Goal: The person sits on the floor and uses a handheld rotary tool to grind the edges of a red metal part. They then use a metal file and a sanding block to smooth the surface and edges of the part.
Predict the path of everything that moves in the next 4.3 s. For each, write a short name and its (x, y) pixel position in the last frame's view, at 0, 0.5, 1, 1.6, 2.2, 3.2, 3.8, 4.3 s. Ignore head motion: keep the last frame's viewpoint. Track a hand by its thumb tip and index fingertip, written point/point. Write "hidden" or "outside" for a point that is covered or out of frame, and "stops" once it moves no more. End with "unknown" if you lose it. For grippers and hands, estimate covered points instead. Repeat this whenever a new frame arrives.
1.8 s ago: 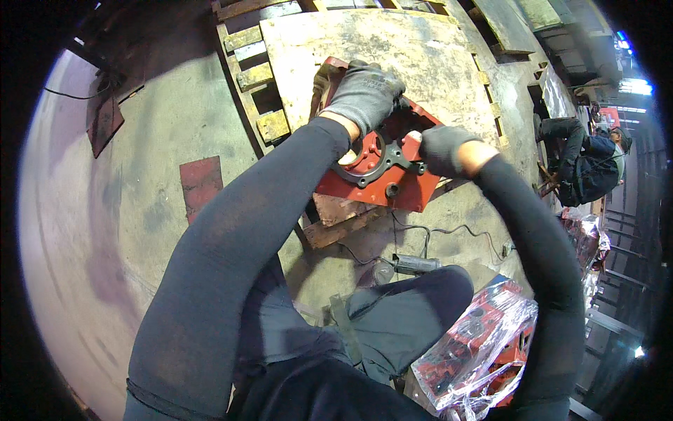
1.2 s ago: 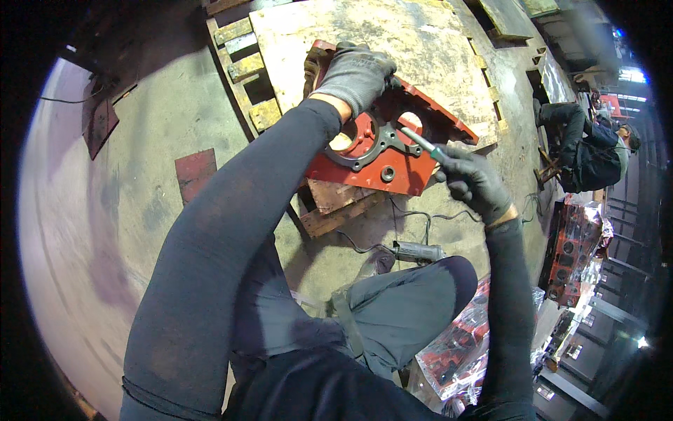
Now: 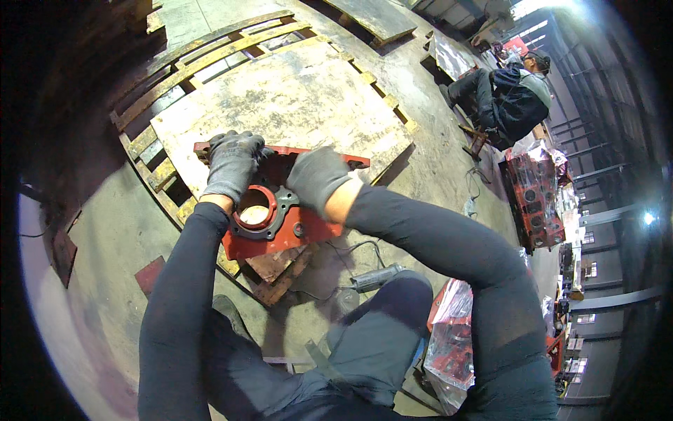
red cast metal housing: (279, 208) (275, 214) (279, 205) (276, 203) (280, 202) (288, 192) (283, 195) (301, 204)
metal file with green handle: hidden hidden hidden (299, 187) (331, 207) (384, 213) (352, 211) (332, 235)
left hand: (263, 151)/(258, 149) (268, 150)/(261, 149) (275, 146)/(268, 141) (269, 145)/(267, 136) (264, 145)/(258, 135) (316, 196)/(311, 186) (299, 192)/(298, 190) (320, 206)/(309, 206)
right hand: (308, 186)/(309, 183) (303, 196)/(303, 191) (316, 186)/(327, 185) (303, 187)/(297, 195) (358, 242)/(350, 237) (396, 242)/(391, 233) (369, 238)/(363, 230) (330, 223)/(318, 239)

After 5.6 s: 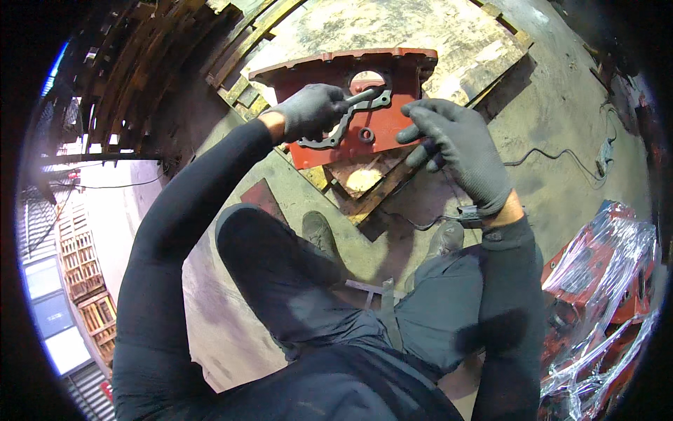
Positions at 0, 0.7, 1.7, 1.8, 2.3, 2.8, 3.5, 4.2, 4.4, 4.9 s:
metal file with green handle: (355, 99) (333, 58) (321, 123) (321, 106) (320, 133) (336, 110) (327, 124) (324, 121) (332, 115) (319, 125)
left hand: (354, 103)/(342, 114) (329, 90)/(336, 95) (280, 75)/(278, 67) (280, 72)/(277, 62) (275, 75)/(273, 65) (283, 73)/(278, 63) (283, 63)/(280, 60) (284, 67)/(280, 63) (285, 69)/(280, 61) (284, 72)/(280, 67)
right hand: (416, 107)/(407, 110) (369, 135)/(371, 142) (328, 137)/(338, 141) (319, 110)/(324, 119) (327, 141)/(337, 136) (342, 107)/(337, 114) (346, 125)/(350, 121) (334, 129)/(331, 132) (332, 108)/(332, 109) (319, 134)/(332, 128)

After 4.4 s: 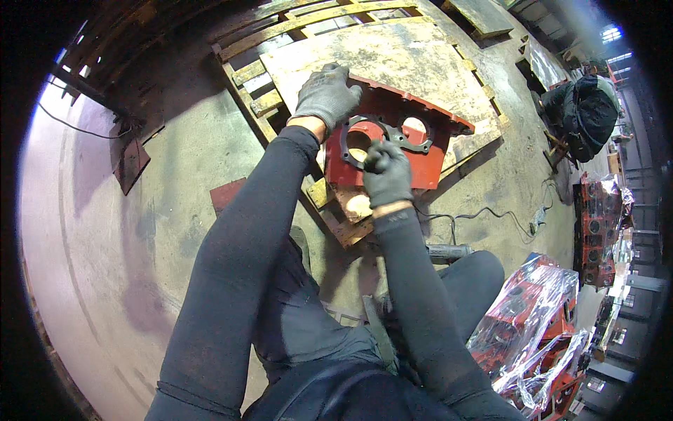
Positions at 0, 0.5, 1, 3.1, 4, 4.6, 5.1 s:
red cast metal housing: (389, 133) (383, 133) (375, 142) (384, 139) (391, 134) (389, 155) (381, 141)
metal file with green handle: (380, 146) (366, 150) hidden (383, 159) hidden hidden hidden
left hand: (356, 86)/(345, 74) (353, 89)/(341, 80) (336, 76)/(330, 72) (348, 72)/(338, 66) (354, 71)/(343, 67) (363, 57)/(348, 52) (344, 57)/(334, 57)
right hand: (382, 141)/(380, 141) (369, 160)/(374, 158) (374, 155)/(373, 148) (395, 165)/(382, 163) (380, 133)/(377, 135) (373, 131)/(375, 129) (385, 161)/(377, 150)

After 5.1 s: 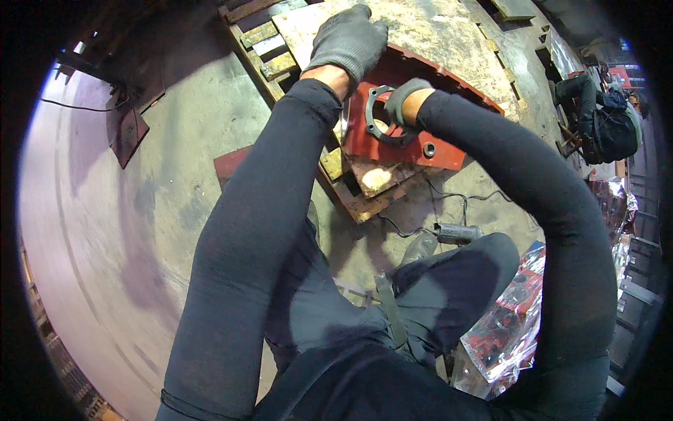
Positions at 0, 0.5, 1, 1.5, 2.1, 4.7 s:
red cast metal housing: (408, 114) (408, 117) (416, 102) stops
metal file with green handle: hidden (393, 109) (395, 136) (399, 215) (375, 191) (375, 196)
maroon abrasive sheet: (230, 166) (230, 166) (230, 166) (230, 166) (230, 166) (478, 155)
left hand: (384, 19)/(369, 18) (387, 20)/(370, 17) (365, 4)/(350, 4) (224, 108)/(228, 110) (249, 208)/(223, 204) (430, 150)/(442, 121)
right hand: (413, 136)/(404, 122) (402, 113)/(415, 121) (395, 150)/(397, 148) (425, 227)/(421, 220) (398, 208)/(403, 205) (473, 171)/(470, 148)

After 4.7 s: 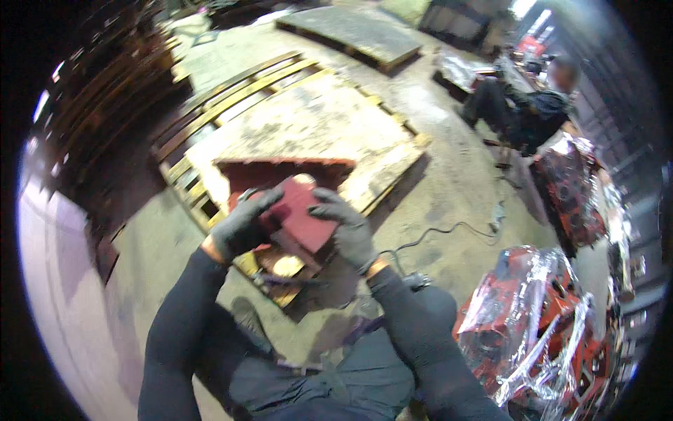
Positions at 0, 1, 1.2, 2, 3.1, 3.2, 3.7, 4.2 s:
red cast metal housing: (282, 184) (282, 184) (282, 184) (283, 201) (285, 197) (288, 198) (282, 197) (298, 199)
maroon abrasive sheet: (298, 216) (289, 203) (284, 210) (281, 190) (247, 199) (249, 198) (251, 202) (272, 202)
left hand: (285, 227)/(287, 201) (275, 213)/(280, 187) (271, 199)/(276, 184) (247, 174)/(241, 159) (226, 160)/(230, 155) (222, 165)/(225, 160) (219, 172)/(224, 168) (233, 176)/(236, 172)
right hand: (333, 227)/(313, 211) (317, 225)/(303, 205) (308, 237)/(297, 214) (307, 205)/(307, 179) (260, 221)/(259, 217) (259, 228)/(261, 223) (263, 230)/(266, 228) (275, 195)/(273, 195)

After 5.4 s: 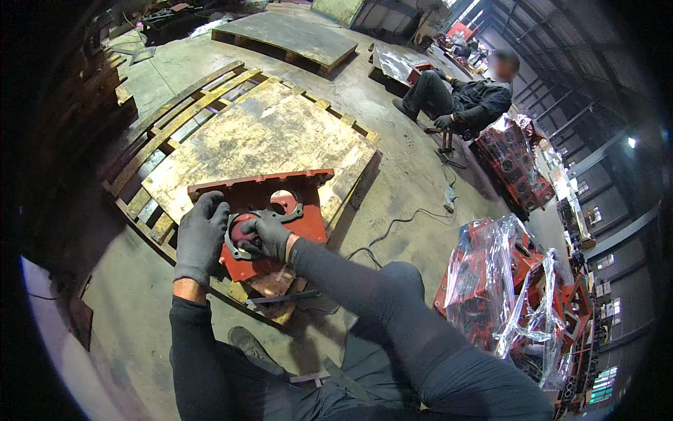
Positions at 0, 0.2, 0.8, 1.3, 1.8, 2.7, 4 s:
red cast metal housing: (269, 219) (261, 221) (261, 223) (255, 218) (252, 220) (264, 217) (261, 221)
maroon abrasive sheet: (244, 227) (238, 227) (236, 228) (313, 247) (246, 211) (302, 272) (286, 241)
left hand: (224, 203)/(221, 198) (220, 206)/(215, 200) (205, 200)/(203, 198) (199, 224)/(196, 224) (203, 239)/(199, 231) (225, 232)/(204, 229) (279, 255)/(277, 225)
right hand: (243, 228)/(241, 230) (242, 216)/(238, 216) (247, 253)/(241, 246) (340, 254)/(315, 232) (273, 230)/(251, 198) (323, 279)/(302, 260) (305, 248)/(302, 223)

